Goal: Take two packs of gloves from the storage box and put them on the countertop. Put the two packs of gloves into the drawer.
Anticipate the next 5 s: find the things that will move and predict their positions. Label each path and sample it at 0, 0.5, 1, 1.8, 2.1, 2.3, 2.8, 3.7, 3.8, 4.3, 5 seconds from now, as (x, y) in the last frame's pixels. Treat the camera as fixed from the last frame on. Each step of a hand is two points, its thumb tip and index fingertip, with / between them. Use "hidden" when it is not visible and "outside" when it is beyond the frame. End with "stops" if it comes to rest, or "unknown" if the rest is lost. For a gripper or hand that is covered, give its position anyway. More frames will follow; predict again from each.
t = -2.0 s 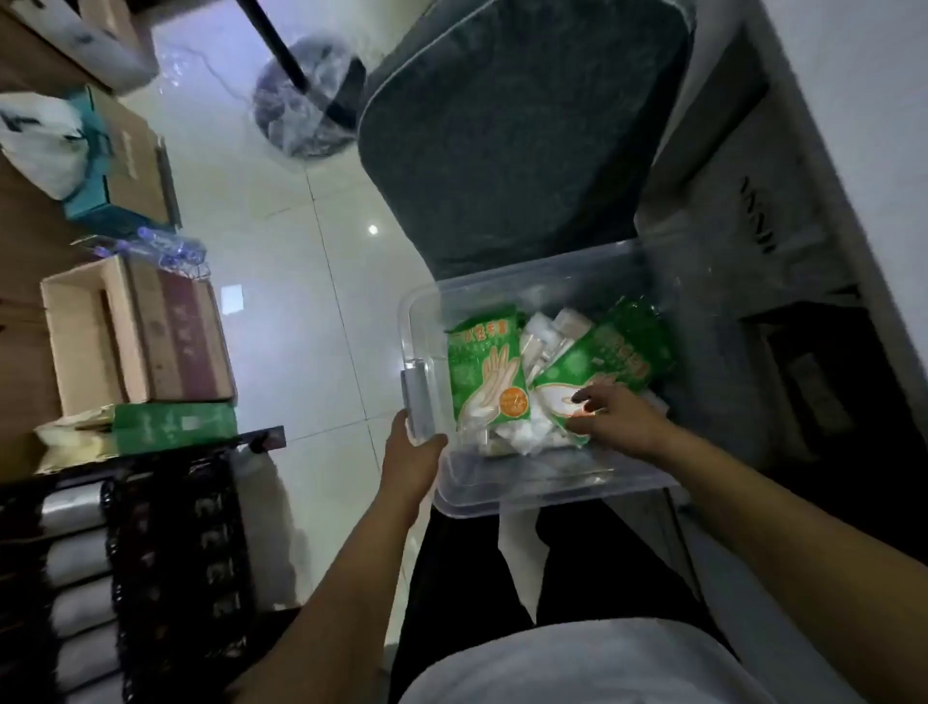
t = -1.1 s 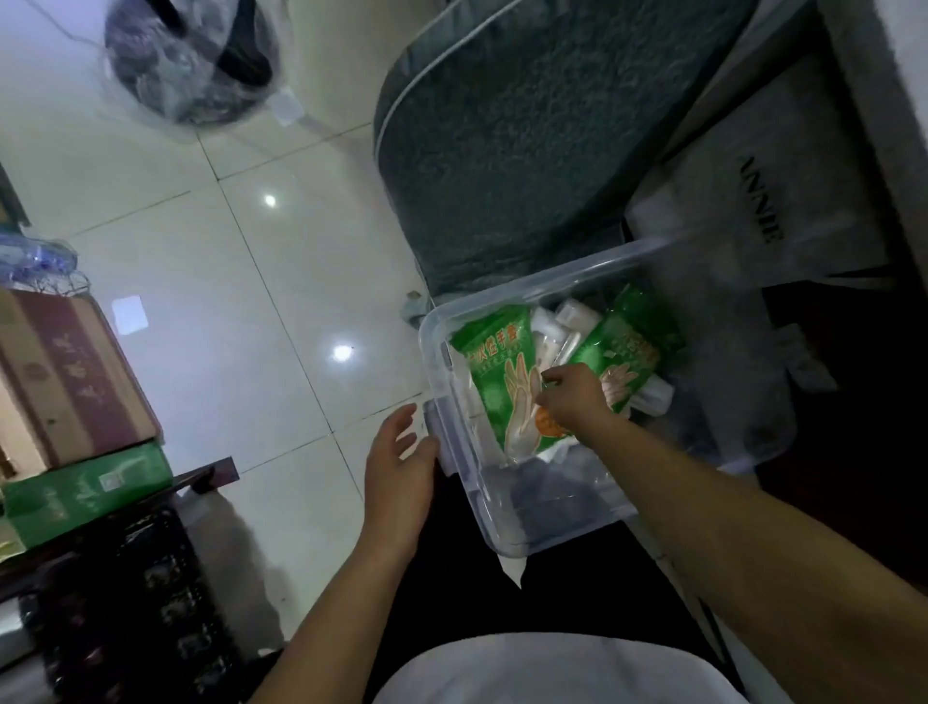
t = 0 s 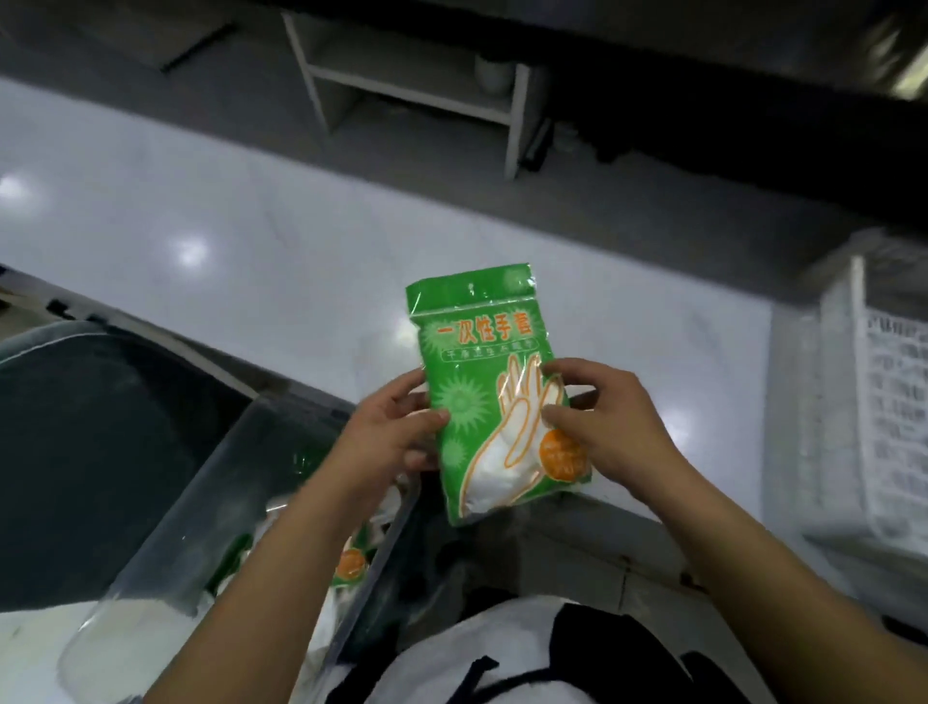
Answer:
green pack of disposable gloves: (496, 392) (595, 344) (608, 337) (608, 337) (608, 337) (608, 337) (608, 337) (608, 337) (608, 337) (608, 337) hidden
green pack of disposable gloves with price sticker: (331, 512) (331, 512) (331, 512) (331, 512) (335, 508) (340, 508) (309, 518) (372, 565) (428, 572) (571, 428) (594, 349)
left hand: (447, 419)/(445, 373) (560, 398)/(551, 342) (361, 476)/(326, 429) (288, 607)/(276, 593) (304, 527)/(288, 515) (315, 522)/(296, 516) (287, 545)/(284, 536) (267, 681)/(264, 601) (329, 680)/(328, 604) (515, 463)/(503, 390) (552, 350)/(551, 319)
right hand: (546, 411)/(536, 367) (601, 408)/(625, 352) (457, 454)/(451, 396) (357, 603)/(371, 558) (349, 606)/(361, 542) (351, 605)/(364, 544) (359, 604)/(358, 539) (418, 608)/(406, 567) (488, 637)/(481, 575) (645, 453)/(648, 405) (656, 360)/(649, 339)

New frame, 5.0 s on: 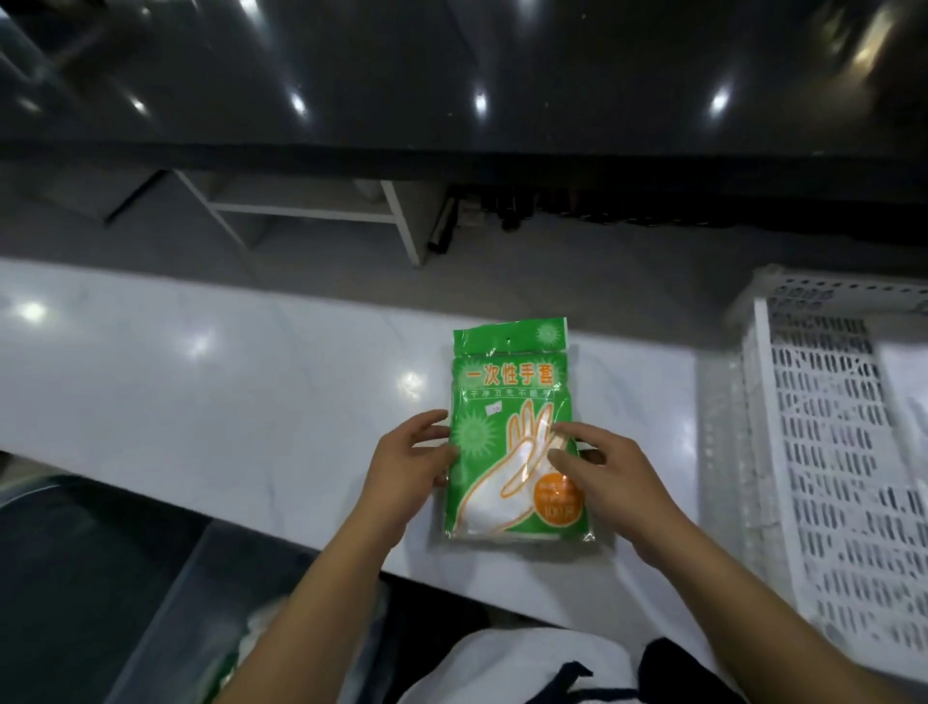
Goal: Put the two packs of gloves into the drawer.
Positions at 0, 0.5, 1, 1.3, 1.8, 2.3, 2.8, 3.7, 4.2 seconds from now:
green pack of disposable gloves with price sticker: (513, 431) (519, 439) (551, 676) outside outside outside outside outside outside
left hand: (454, 450)/(452, 415) (478, 473)/(479, 430) outside/(459, 655) outside outside outside outside outside outside
right hand: (550, 453)/(547, 426) (549, 467)/(558, 430) outside unknown

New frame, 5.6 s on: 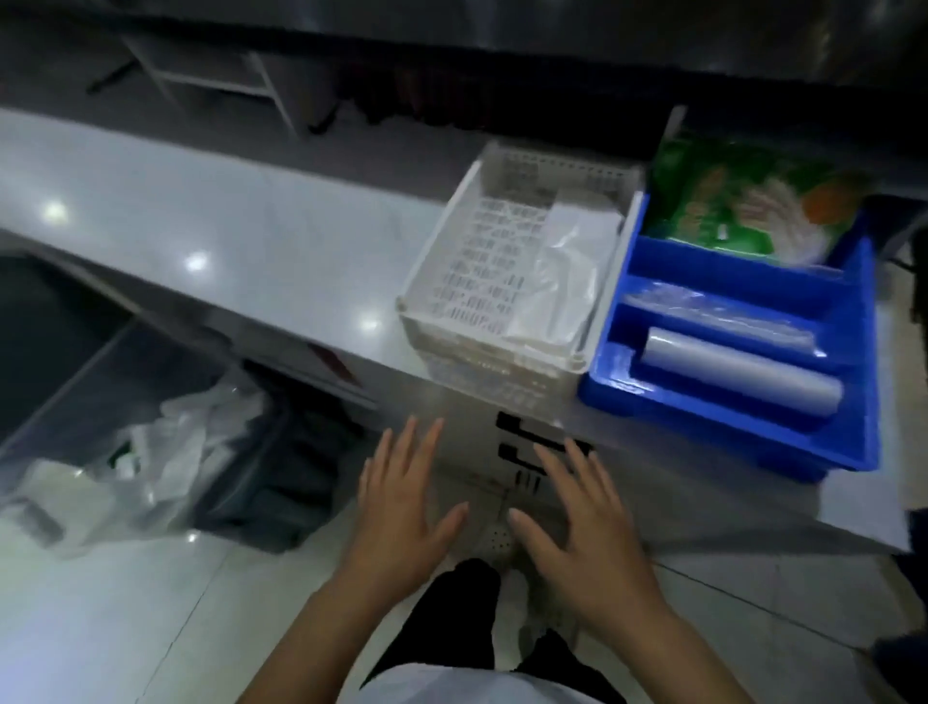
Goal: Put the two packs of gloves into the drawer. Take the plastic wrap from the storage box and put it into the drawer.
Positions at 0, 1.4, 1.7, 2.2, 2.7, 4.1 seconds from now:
roll of plastic wrap: hidden (136, 453) (136, 453) (151, 444) (65, 440) outside
roll of plastic wrap: hidden (209, 398) (209, 398) (209, 398) (209, 398) (100, 388)
left hand: (463, 502)/(429, 418) (49, 490)/(41, 487) (96, 443)/(100, 452) (156, 449)/(147, 450) (78, 433)/(64, 436) outside
right hand: (504, 505)/(528, 437) (69, 413)/(87, 401) (137, 412)/(158, 409) (170, 417)/(181, 413) (155, 403)/(173, 395) (96, 407)/(92, 385)

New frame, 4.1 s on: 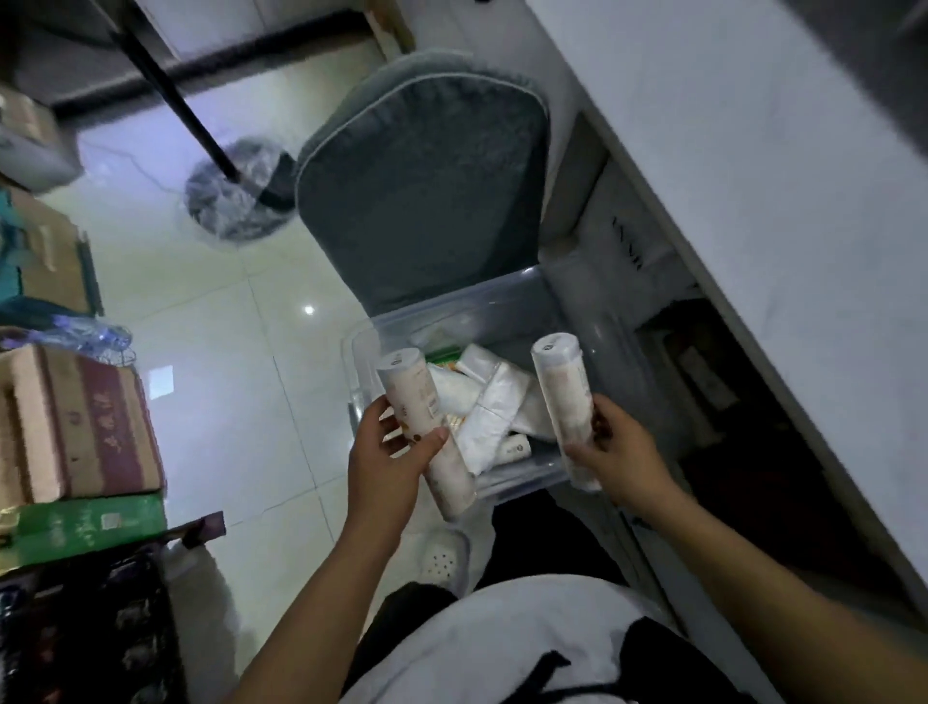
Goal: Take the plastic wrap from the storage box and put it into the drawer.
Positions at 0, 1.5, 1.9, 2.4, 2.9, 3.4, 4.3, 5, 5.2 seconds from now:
roll of plastic wrap: (426, 431) outside outside outside outside outside outside stops
roll of plastic wrap: (567, 408) hidden outside outside outside outside outside outside hidden

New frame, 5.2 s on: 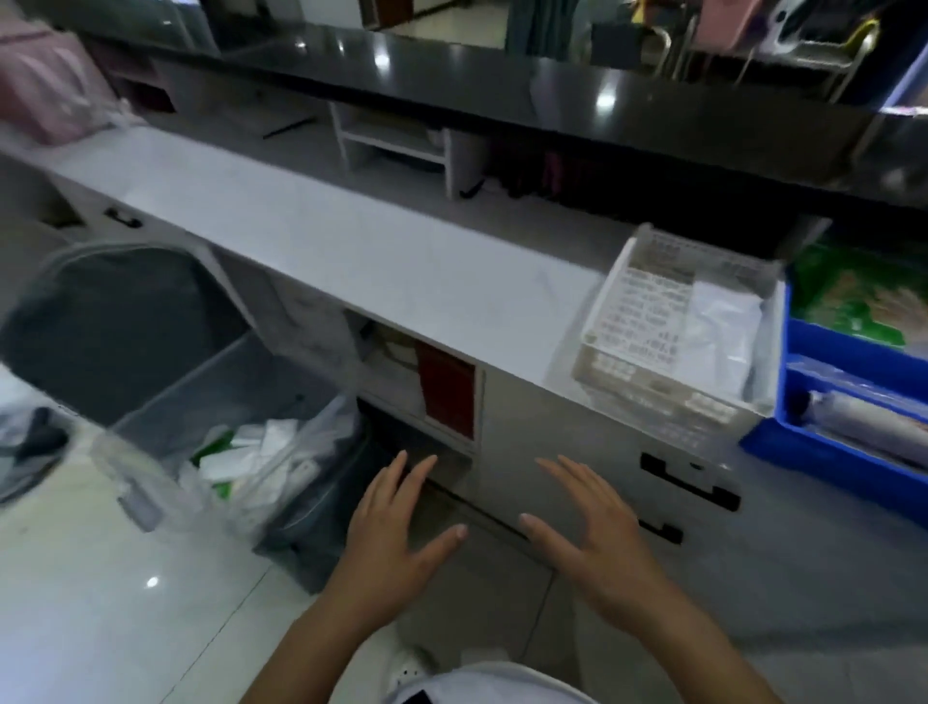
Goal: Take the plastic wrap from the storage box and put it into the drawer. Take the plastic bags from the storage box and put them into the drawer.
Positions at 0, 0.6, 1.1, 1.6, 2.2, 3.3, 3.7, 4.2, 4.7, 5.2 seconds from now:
folded bundle of clear plastic bags: hidden (264, 456) (264, 456) (255, 470) (284, 461) (259, 377) (260, 367) (407, 355) (486, 301) (507, 308)
folded bundle of clear plastic bags: hidden (200, 495) (200, 495) (200, 495) (200, 495) (192, 469) (155, 417) (268, 347) (440, 278) (484, 288)
left hand: (474, 524)/(440, 452) (178, 562)/(144, 543) (150, 482)/(125, 487) (140, 501)/(132, 507) (152, 474)/(139, 466) (175, 463)/(174, 463) (144, 417)/(143, 411) (257, 347)/(269, 332) (429, 271)/(436, 263) (470, 282)/(475, 274)
right hand: (538, 516)/(542, 454) (231, 458)/(263, 430) (234, 418)/(242, 406) (273, 442)/(258, 452) (283, 442)/(278, 451) (274, 376)/(267, 372) (273, 369)/(266, 362) (414, 351)/(420, 342) (494, 300)/(498, 294) (514, 293)/(520, 298)

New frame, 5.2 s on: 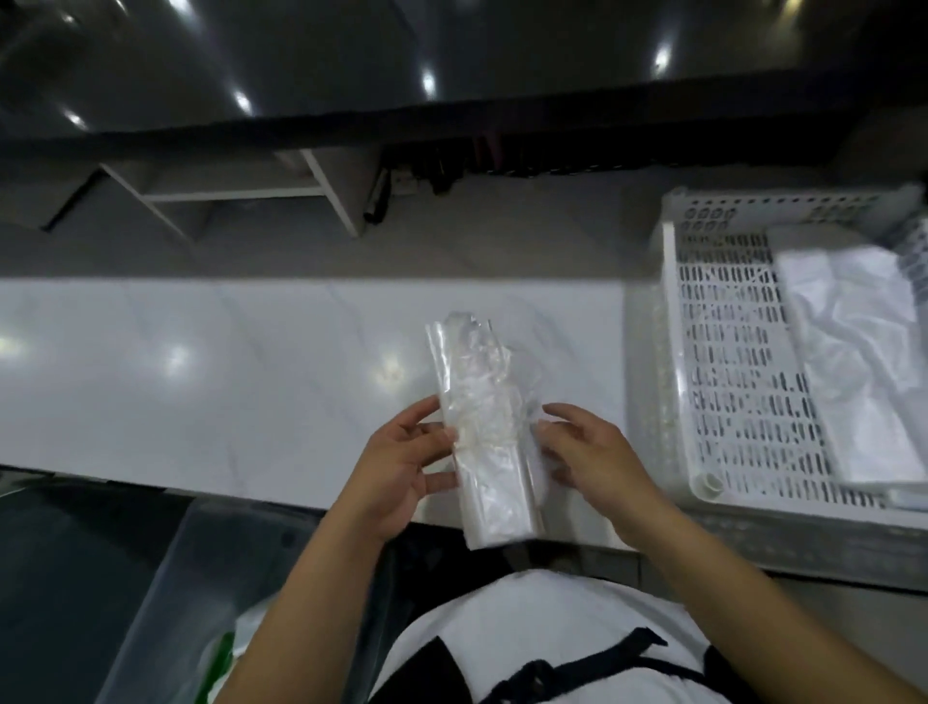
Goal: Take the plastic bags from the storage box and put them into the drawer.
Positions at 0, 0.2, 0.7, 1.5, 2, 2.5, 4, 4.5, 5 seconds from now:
folded bundle of clear plastic bags: (484, 431) (489, 436) (484, 445) (768, 467) outside outside outside outside outside
left hand: (460, 440)/(458, 406) (442, 439)/(442, 412) (462, 429)/(470, 406) (737, 464)/(764, 356) outside outside outside outside outside
right hand: (536, 423)/(538, 406) (516, 427)/(529, 394) (505, 468)/(519, 437) (859, 566)/(823, 482) outside outside outside outside outside

